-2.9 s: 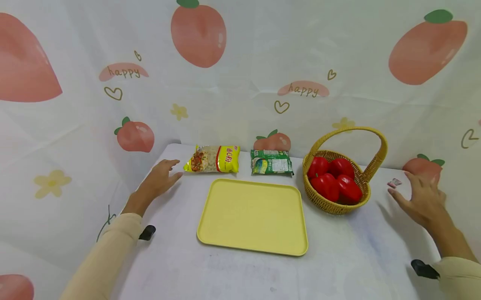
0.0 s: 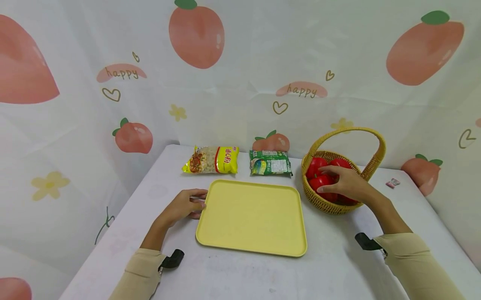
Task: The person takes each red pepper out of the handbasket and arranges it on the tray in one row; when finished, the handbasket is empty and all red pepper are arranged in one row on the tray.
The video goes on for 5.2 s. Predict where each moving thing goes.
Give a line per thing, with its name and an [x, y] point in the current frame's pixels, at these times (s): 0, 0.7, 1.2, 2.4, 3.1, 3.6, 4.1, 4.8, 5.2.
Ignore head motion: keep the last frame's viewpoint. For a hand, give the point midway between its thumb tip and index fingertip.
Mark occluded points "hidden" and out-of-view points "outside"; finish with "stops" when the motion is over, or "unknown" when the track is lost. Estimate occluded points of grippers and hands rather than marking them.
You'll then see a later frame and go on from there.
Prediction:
red bell pepper: [323, 187] [323, 186] [329, 182] [297, 192] [263, 195] [245, 193] [231, 194] [223, 195] [221, 195]
right hand: [316, 181] [320, 183] [333, 183] [301, 196] [266, 198] [248, 196] [234, 197] [224, 197] [223, 196]

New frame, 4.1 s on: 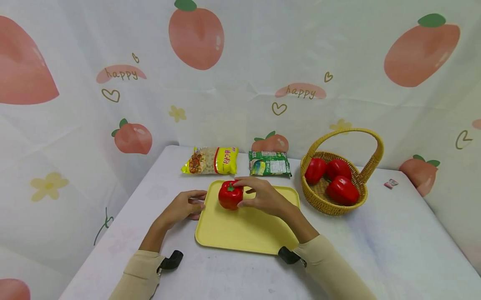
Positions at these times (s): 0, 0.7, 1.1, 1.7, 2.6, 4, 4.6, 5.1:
red bell pepper: [231, 195] [222, 195] stops
right hand: [233, 197] [224, 197] [222, 196] [222, 194] [224, 193] [309, 190] [337, 179] [342, 174]

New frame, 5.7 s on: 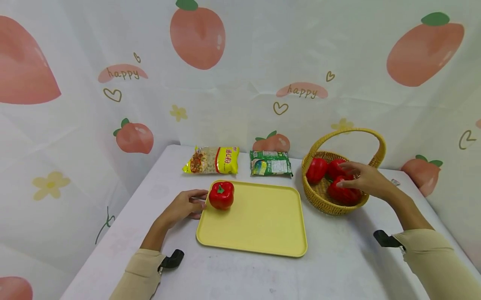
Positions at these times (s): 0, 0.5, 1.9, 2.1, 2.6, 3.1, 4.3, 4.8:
red bell pepper: [344, 190] [344, 190] [341, 187] [341, 185] [337, 187] [312, 190] [258, 194] [250, 193]
right hand: [336, 177] [335, 179] [339, 182] [342, 182] [339, 186] [315, 191] [259, 192] [251, 192]

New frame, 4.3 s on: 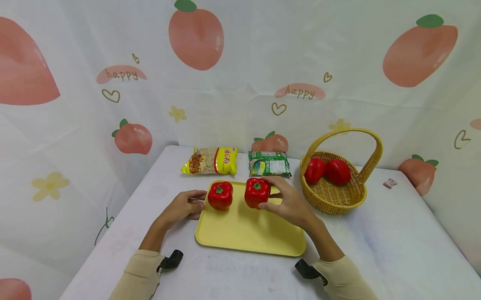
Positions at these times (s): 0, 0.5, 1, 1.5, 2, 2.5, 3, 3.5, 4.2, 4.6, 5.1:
red bell pepper: [257, 193] [249, 193] [247, 196] stops
right hand: [258, 192] [250, 192] [248, 195] stops

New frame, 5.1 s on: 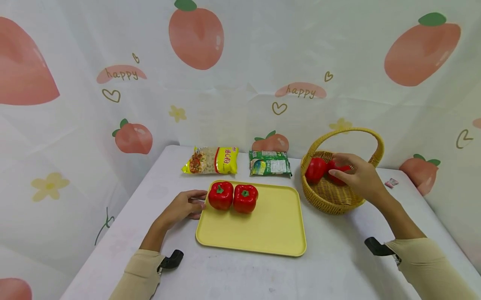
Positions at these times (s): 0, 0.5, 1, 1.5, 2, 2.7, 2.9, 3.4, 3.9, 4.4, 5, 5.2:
red bell pepper: [316, 170] [316, 170] [316, 170] [316, 170] [315, 170] [316, 172] [316, 173] [316, 172] [322, 172] [334, 177] [321, 187] [310, 191]
right hand: [331, 164] [328, 154] [324, 154] [319, 155] [314, 161] [314, 167] [314, 168] [313, 166] [322, 165] [335, 170] [321, 185] [312, 189]

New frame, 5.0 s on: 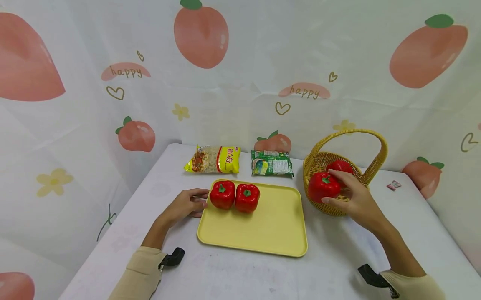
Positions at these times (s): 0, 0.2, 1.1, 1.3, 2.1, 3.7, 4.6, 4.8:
red bell pepper: [324, 187] [313, 191] [280, 200] [277, 200] [271, 202] stops
right hand: [324, 185] [314, 190] [278, 199] [275, 200] [270, 203] [271, 205] [276, 200] [280, 198]

